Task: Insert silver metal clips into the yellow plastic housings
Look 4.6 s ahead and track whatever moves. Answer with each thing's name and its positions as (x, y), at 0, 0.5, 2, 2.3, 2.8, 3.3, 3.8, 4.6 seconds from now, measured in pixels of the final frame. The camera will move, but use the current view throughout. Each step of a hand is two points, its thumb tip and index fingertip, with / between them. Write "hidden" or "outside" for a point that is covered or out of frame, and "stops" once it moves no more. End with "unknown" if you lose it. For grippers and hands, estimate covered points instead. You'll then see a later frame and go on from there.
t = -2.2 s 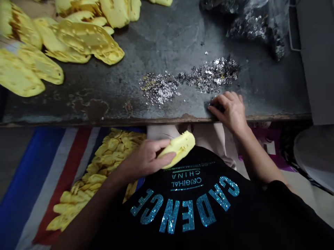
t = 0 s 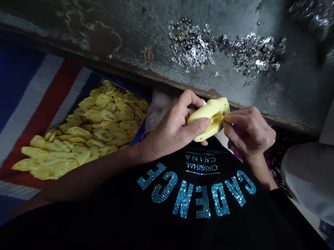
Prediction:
yellow plastic housing: (210, 118) (217, 121) (217, 121) (215, 119) (215, 114) (214, 117) (215, 119) (209, 120)
silver metal clip: (222, 117) (226, 122) (226, 116) (223, 115) (225, 117) (226, 120) (225, 120) (220, 127)
left hand: (218, 120)/(203, 110) (227, 127)/(210, 112) (227, 123)/(210, 111) (222, 120)/(208, 111) (218, 124)/(206, 109) (218, 129)/(205, 111) (219, 130)/(207, 114) (223, 107)/(215, 99)
right hand: (222, 122)/(222, 122) (225, 125)/(227, 125) (229, 125)/(228, 115) (229, 125)/(224, 115) (225, 118)/(228, 122) (222, 124)/(232, 126) (221, 121)/(230, 126) (220, 126)/(222, 129)

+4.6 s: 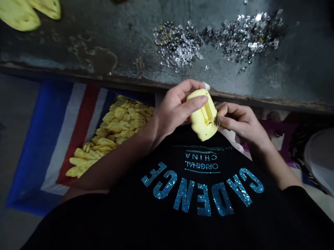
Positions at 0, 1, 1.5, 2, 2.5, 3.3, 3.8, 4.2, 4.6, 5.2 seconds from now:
yellow plastic housing: (202, 115) (206, 116) (205, 116) (203, 115) (208, 116) (233, 142) (203, 105) (194, 120) (184, 97) (171, 94)
silver metal clip: (217, 121) (231, 107) (226, 107) (223, 103) (226, 111) hidden hidden hidden hidden hidden
left hand: (212, 100)/(207, 93) (208, 113)/(206, 113) (212, 115)/(207, 114) (207, 109)/(204, 110) (214, 121)/(207, 117) (219, 176)/(244, 118) (207, 117)/(206, 100) (202, 115)/(190, 107) (190, 135)/(171, 86) (161, 115)/(164, 76)
right hand: (215, 120)/(220, 123) (230, 111)/(235, 112) (223, 110)/(231, 111) (232, 108)/(220, 103) (224, 117)/(223, 98) (237, 127)/(248, 106) (217, 118)/(222, 98) (203, 121)/(201, 106) (199, 91)/(200, 96) (205, 67)/(206, 72)

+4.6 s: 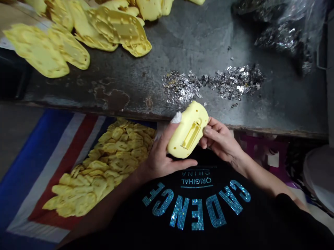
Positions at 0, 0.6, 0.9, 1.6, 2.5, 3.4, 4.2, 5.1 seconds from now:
yellow plastic housing: (188, 130) (178, 130) (190, 138) (203, 152) (203, 150) (225, 155) (177, 128) (181, 131)
silver metal clip: hidden (205, 102) (205, 125) (211, 148) (214, 143) hidden hidden hidden
left hand: (193, 163)/(177, 121) (169, 150)/(171, 114) (191, 170)/(184, 119) (208, 183)/(205, 133) (210, 185)/(210, 140) (219, 189)/(228, 146) (169, 132)/(173, 111) (175, 133)/(177, 114)
right hand: (201, 129)/(201, 128) (204, 102)/(204, 104) (205, 126)/(207, 126) (209, 157)/(219, 140) (212, 150)/(212, 129) unknown

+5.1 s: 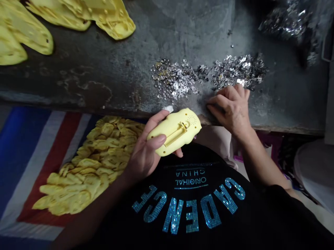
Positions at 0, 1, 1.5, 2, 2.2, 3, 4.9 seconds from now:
yellow plastic housing: (174, 131) (185, 143) (184, 145) (183, 148) (187, 149) (195, 148) hidden
silver metal clip: (207, 103) (199, 136) (193, 142) (198, 141) (200, 140) (205, 145) hidden
left hand: (167, 135)/(170, 111) (182, 147)/(183, 117) unknown
right hand: (208, 105)/(208, 104) (202, 139)/(200, 140) (198, 147)/(194, 147) (204, 148)/(194, 142) (209, 149)/(197, 143) (220, 148)/(213, 149) (144, 27)/(145, 13)

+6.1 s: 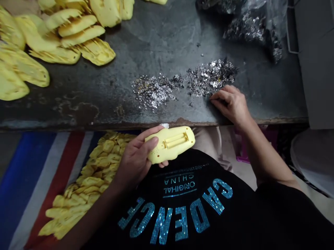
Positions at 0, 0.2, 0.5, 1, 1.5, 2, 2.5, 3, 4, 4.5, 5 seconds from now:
yellow plastic housing: (171, 144) (172, 144) (172, 145) (181, 138) (182, 141) (183, 141) (184, 140) (188, 137) (203, 142) (172, 149) hidden
silver metal clip: hidden hidden (218, 101) (205, 118) (185, 131) (182, 134) (182, 134) (188, 139) hidden hidden hidden
left hand: (163, 136)/(164, 128) (164, 136)/(164, 128) (163, 137)/(166, 129) (167, 136)/(168, 125) (165, 152)/(160, 135) (160, 153)/(158, 137) (159, 150)/(159, 136) (180, 167)/(170, 141) (180, 193)/(183, 134) (160, 155)/(153, 131) unknown
right hand: (211, 100)/(210, 102) (213, 104)/(212, 105) (219, 104)/(217, 105) (205, 120)/(204, 121) (191, 137)/(183, 140) (189, 139)/(177, 140) (193, 140)/(176, 138) (185, 142)/(183, 128) (197, 142)/(202, 126) (160, 161)/(166, 142) (180, 131)/(180, 122)

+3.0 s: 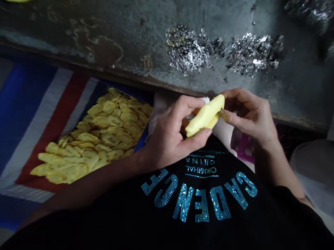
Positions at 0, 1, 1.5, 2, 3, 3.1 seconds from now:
yellow plastic housing: (206, 116) (226, 123) (189, 124) hidden (177, 101) (177, 101)
left hand: (210, 137)/(208, 107) (215, 159)/(226, 102) (192, 119)/(184, 93) unknown
right hand: (217, 115)/(217, 100) (230, 118)/(241, 102) (195, 124)/(197, 109) (216, 101)/(213, 94) (220, 98)/(210, 94) (221, 100)/(211, 96)

